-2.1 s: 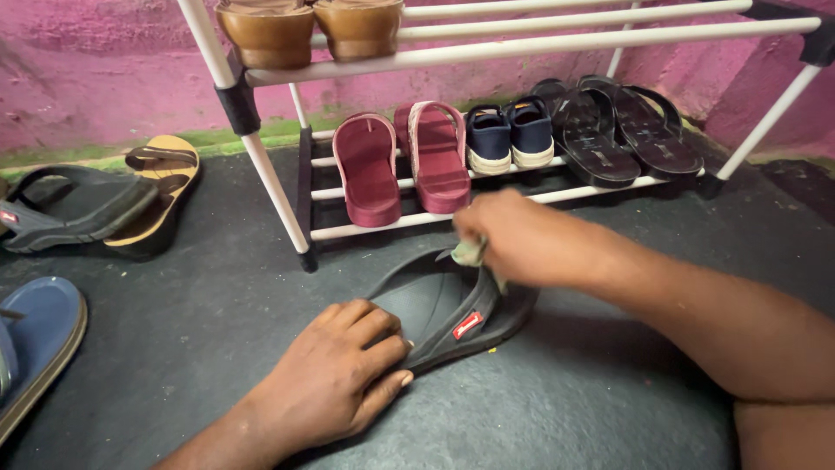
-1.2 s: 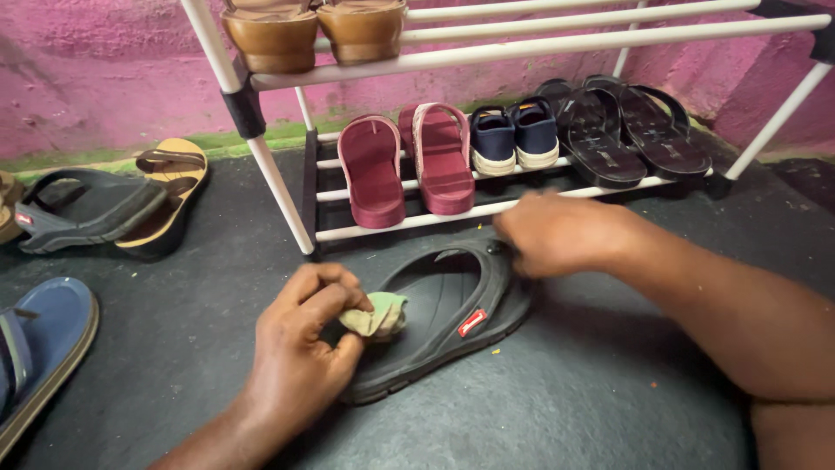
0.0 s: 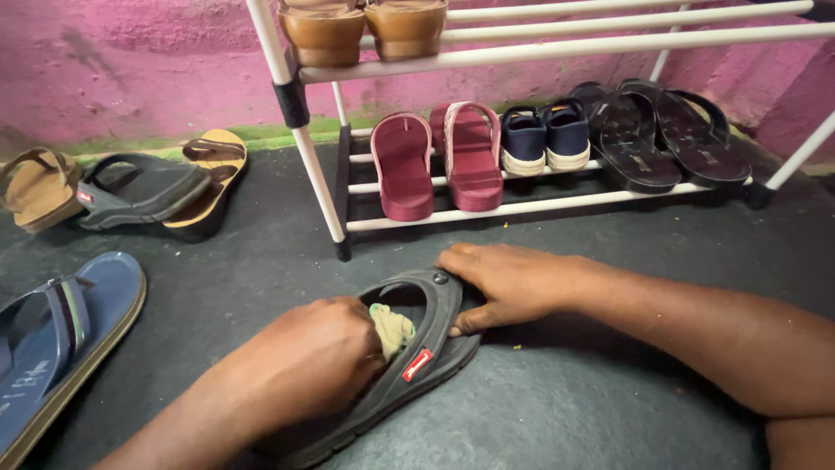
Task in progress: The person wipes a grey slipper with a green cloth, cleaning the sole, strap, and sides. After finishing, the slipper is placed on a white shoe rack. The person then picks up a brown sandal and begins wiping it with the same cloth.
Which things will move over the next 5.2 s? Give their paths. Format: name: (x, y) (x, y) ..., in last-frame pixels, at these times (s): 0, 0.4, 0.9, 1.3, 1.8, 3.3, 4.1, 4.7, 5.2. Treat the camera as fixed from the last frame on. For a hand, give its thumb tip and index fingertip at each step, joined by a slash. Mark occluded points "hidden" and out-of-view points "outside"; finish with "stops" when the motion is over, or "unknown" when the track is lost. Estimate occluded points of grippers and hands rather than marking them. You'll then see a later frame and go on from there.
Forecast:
grey slipper with red tag: (398, 366) (396, 371) (391, 369) (393, 374) (398, 372) (403, 326) (398, 334) (419, 317) (461, 297)
green cloth: (390, 328) (409, 301) (389, 330) (395, 330) (403, 330) (359, 294) (278, 356) (245, 340) (245, 340)
left hand: (375, 357)/(365, 356) (395, 337)/(396, 311) (368, 366)/(365, 354) (399, 365)/(394, 353) (414, 339)/(406, 320) (367, 318)/(360, 300) (287, 384)/(282, 364) (342, 326)/(327, 281) (379, 355)/(388, 342)
right hand: (459, 334)/(446, 276) (449, 324)/(448, 271) (449, 324)/(445, 269) (444, 315)/(445, 269) (457, 294)/(446, 264) (478, 285)/(441, 275) (481, 285)/(445, 280) (502, 240)/(449, 249) (583, 216)/(523, 151)

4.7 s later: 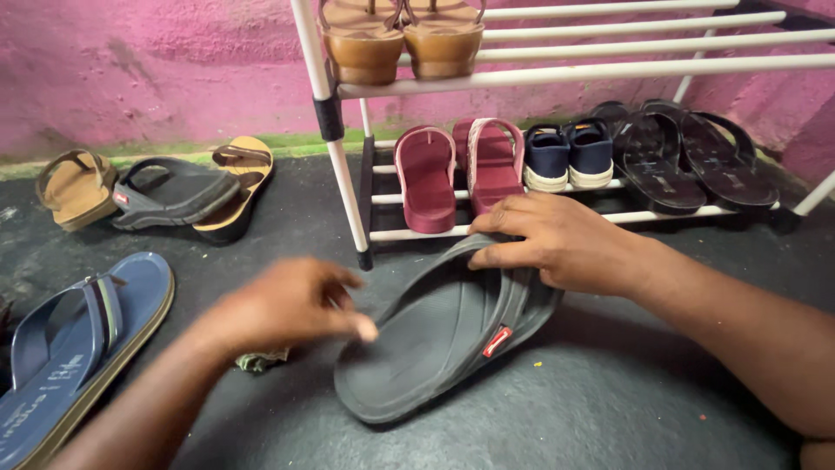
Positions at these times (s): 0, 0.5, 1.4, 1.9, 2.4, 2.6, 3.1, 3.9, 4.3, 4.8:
grey slipper with red tag: (444, 329) (496, 312) (708, 21) (665, 4) (657, 17) (661, 16) (665, 19) (663, 60) stops
grey slipper with red tag: (174, 195) (174, 195) (174, 195) (174, 195) (174, 195) (174, 195) (174, 195) (174, 195) (174, 195) (201, 155)
left hand: (368, 333)/(353, 289) (406, 364)/(413, 351) (666, 11)/(602, 91) outside/(589, 19) (622, 1)/(580, 10) outside/(588, 10) outside/(595, 14) (385, 275)/(346, 186) (295, 217)/(252, 165) (303, 219)/(255, 186)
right hand: (527, 258)/(476, 264) (612, 239)/(557, 176) outside (714, 9)/outside (688, 38)/(678, 15) (692, 38)/(683, 12) (700, 35)/(690, 14) (398, 311)/(375, 207) (304, 239)/(266, 172) (273, 178)/(273, 165)

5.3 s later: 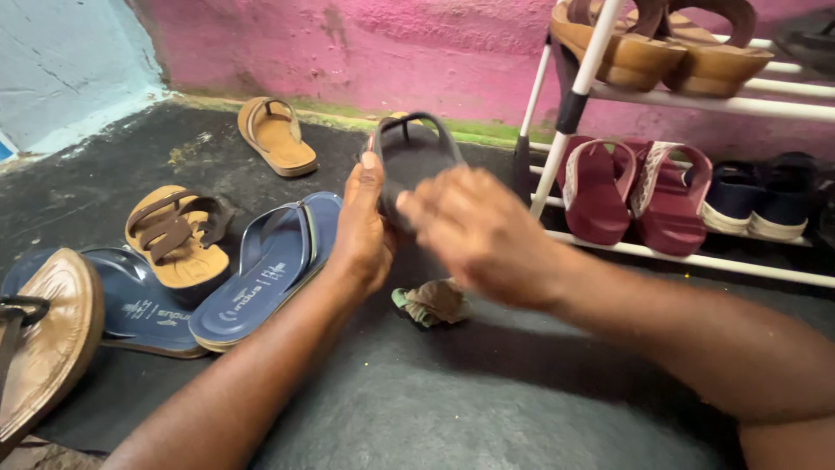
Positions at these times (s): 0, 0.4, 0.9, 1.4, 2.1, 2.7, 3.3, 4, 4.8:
grey slipper with red tag: (415, 163) (361, 187) (386, 245) (508, 333) (627, 345) stops
green cloth: (432, 303) (432, 303) (482, 336) (716, 290) (679, 310) (580, 325) (555, 328) (574, 325) (621, 333)
left hand: (370, 160)/(384, 158) (351, 210)/(307, 173) (360, 260)/(352, 177) (459, 311)/(507, 274) (628, 317)/(640, 291) (558, 333)/(555, 312) (536, 339)/(530, 318) (540, 333)/(524, 329) (567, 334)/(567, 336)
right hand: (424, 239)/(404, 198) (422, 285)/(441, 259) (517, 342)/(510, 338) (721, 313)/(689, 284) (675, 278)/(657, 252) (600, 279)/(618, 282) (597, 276)/(609, 278) stops

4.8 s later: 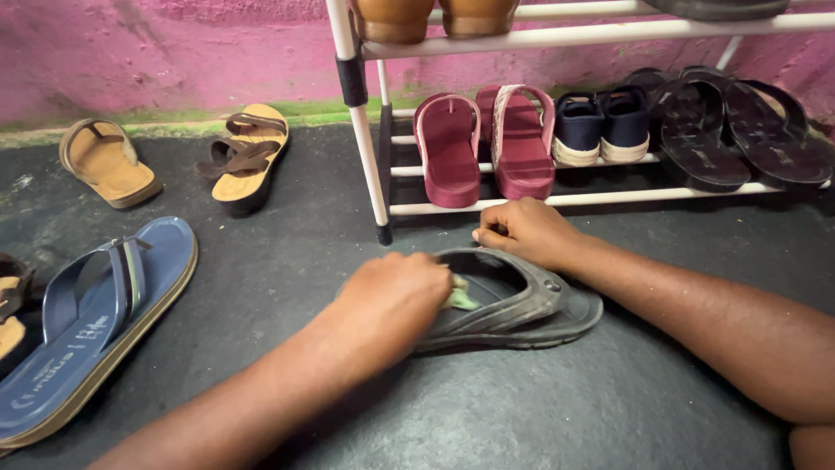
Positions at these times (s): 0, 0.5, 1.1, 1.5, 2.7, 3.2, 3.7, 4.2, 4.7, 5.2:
grey slipper with red tag: (476, 304) (476, 304) (476, 304) (476, 304) (436, 295) (440, 298) (459, 300) (444, 296) (434, 298) (461, 324)
green cloth: (458, 294) (390, 316) (397, 302) (361, 294) (445, 295) (466, 318) (527, 287) (446, 318) (461, 320) (514, 284)
left hand: (424, 301)/(428, 304) (369, 321)/(391, 305) (375, 313)/(386, 296) (336, 301)/(339, 285) (421, 345)/(445, 329) (418, 344)/(448, 325) (421, 345)/(454, 323) (417, 341)/(436, 331) (416, 346)/(437, 333) (394, 357)/(432, 345)
right hand: (475, 237)/(490, 238) (475, 237)/(491, 238) (475, 237)/(490, 238) (477, 234)/(485, 233) (467, 333)/(468, 321) (475, 343)/(458, 308) (525, 312)/(517, 272) (456, 333)/(440, 296) (456, 346)/(465, 313) (509, 307)/(504, 278)

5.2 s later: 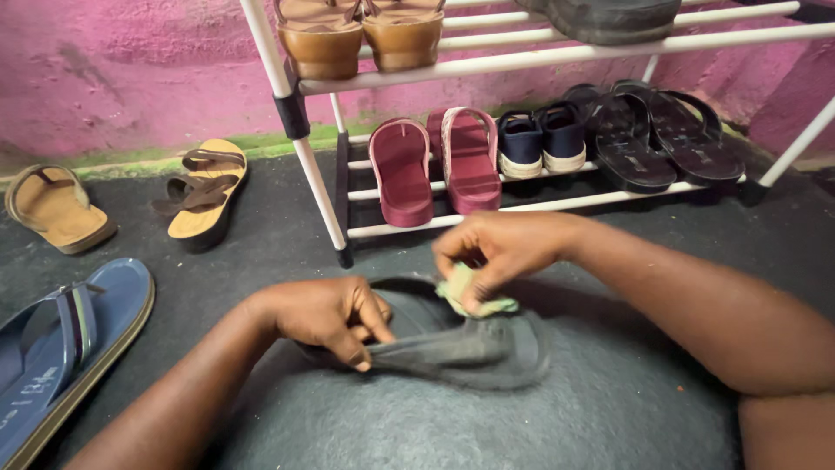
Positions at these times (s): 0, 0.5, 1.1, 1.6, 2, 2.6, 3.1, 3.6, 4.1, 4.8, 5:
grey slipper with red tag: (424, 337) (436, 370) (436, 371) (436, 370) (438, 372) (436, 366) (418, 353) (392, 324) (374, 317) (350, 317) (359, 314)
green cloth: (470, 292) (442, 304) (414, 281) (455, 313) (458, 313) (427, 291) (442, 305) (470, 297) (460, 293) (446, 290) (442, 289)
left hand: (359, 377)/(397, 360) (343, 379)/(385, 371) (344, 381)/(385, 373) (344, 378)/(386, 369) (346, 381)/(386, 369) (348, 382)/(382, 366) (417, 406)/(421, 356) (454, 355)/(434, 308) (443, 328)/(425, 300) (444, 329)/(438, 303) (437, 327)/(430, 293)
right hand: (467, 315)/(460, 288) (456, 314)/(444, 305) (415, 288)/(408, 282) (445, 306)/(438, 297) (455, 304)/(436, 298) (438, 288)/(416, 283) (444, 298)/(431, 284) (471, 283)/(459, 279) (458, 278)/(455, 275) (442, 322)/(440, 318) (444, 277)/(440, 270)

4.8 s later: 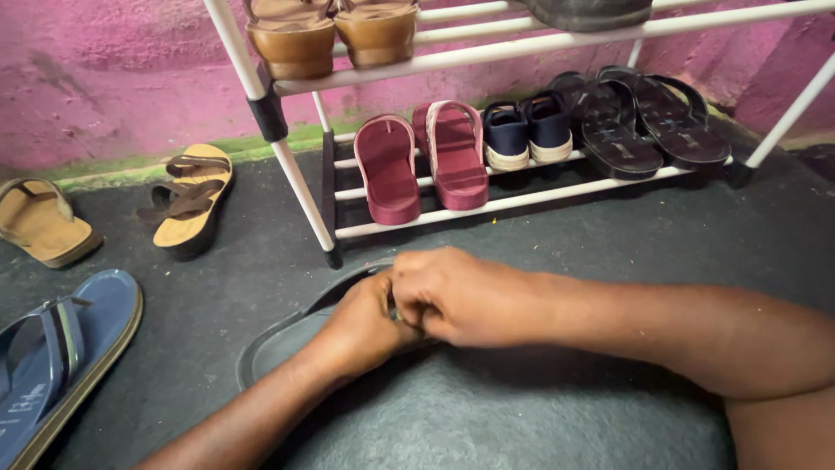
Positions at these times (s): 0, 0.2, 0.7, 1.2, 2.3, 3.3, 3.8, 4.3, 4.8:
grey slipper with red tag: (339, 320) (349, 317) (339, 318) (340, 318) (346, 312) (360, 309) stops
green cloth: (432, 290) (428, 289) (409, 309) hidden (416, 269) (482, 265) (447, 244) (470, 265) (470, 284)
left hand: (432, 329)/(426, 303) (425, 327)/(418, 293) (427, 325)/(421, 296) (420, 324)/(413, 294) (412, 324)/(405, 284) (421, 315)/(416, 272) (417, 314)/(410, 265) (421, 315)/(408, 267) (417, 313)/(401, 265)
right hand: (428, 322)/(426, 319) (429, 277)/(425, 270) (427, 302)/(420, 302) (420, 318)/(408, 312) (416, 257)/(408, 251) (481, 263)/(469, 257) (441, 250)/(425, 243) (462, 259)/(461, 245) (448, 279)/(457, 261)

